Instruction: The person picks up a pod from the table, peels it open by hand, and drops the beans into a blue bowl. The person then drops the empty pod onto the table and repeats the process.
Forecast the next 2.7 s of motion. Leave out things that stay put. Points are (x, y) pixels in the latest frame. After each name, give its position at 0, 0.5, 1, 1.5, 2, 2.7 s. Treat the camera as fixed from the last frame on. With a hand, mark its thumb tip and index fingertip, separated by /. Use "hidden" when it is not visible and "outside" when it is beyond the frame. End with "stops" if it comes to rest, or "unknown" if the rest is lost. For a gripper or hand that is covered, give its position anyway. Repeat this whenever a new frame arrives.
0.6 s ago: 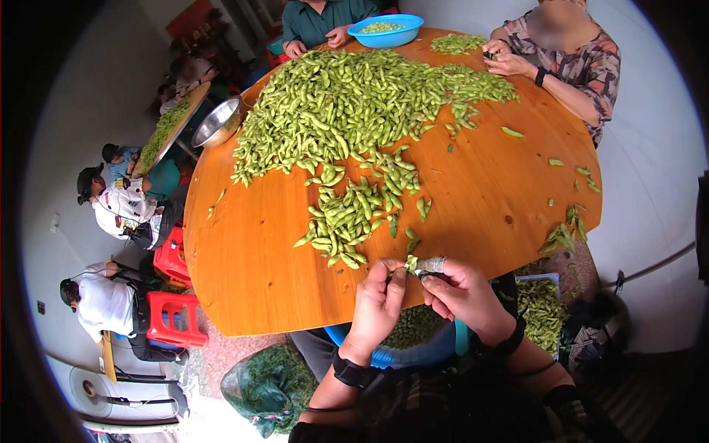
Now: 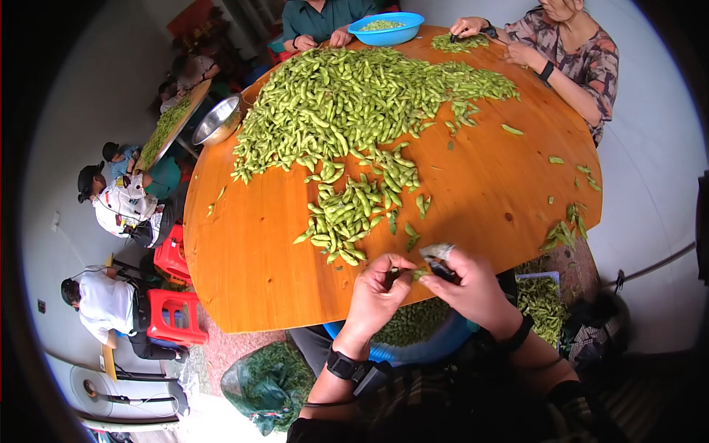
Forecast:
green soybean pod: (418, 274) (413, 272) (408, 270) (422, 271) (434, 283) (490, 212)
small black peeling tool: (441, 269) (435, 270) (432, 266) (439, 269) (454, 277) (501, 229)
left hand: (407, 274)/(412, 268) (410, 272)/(409, 270) (399, 262)/(402, 261) (413, 270)/(415, 264) (420, 281)/(424, 284) (405, 236)/(411, 224)
right hand: (424, 278)/(427, 254) (421, 275)/(429, 278) (415, 273)/(427, 276) (424, 276)/(438, 278) (440, 286)/(452, 285) (502, 239)/(491, 228)

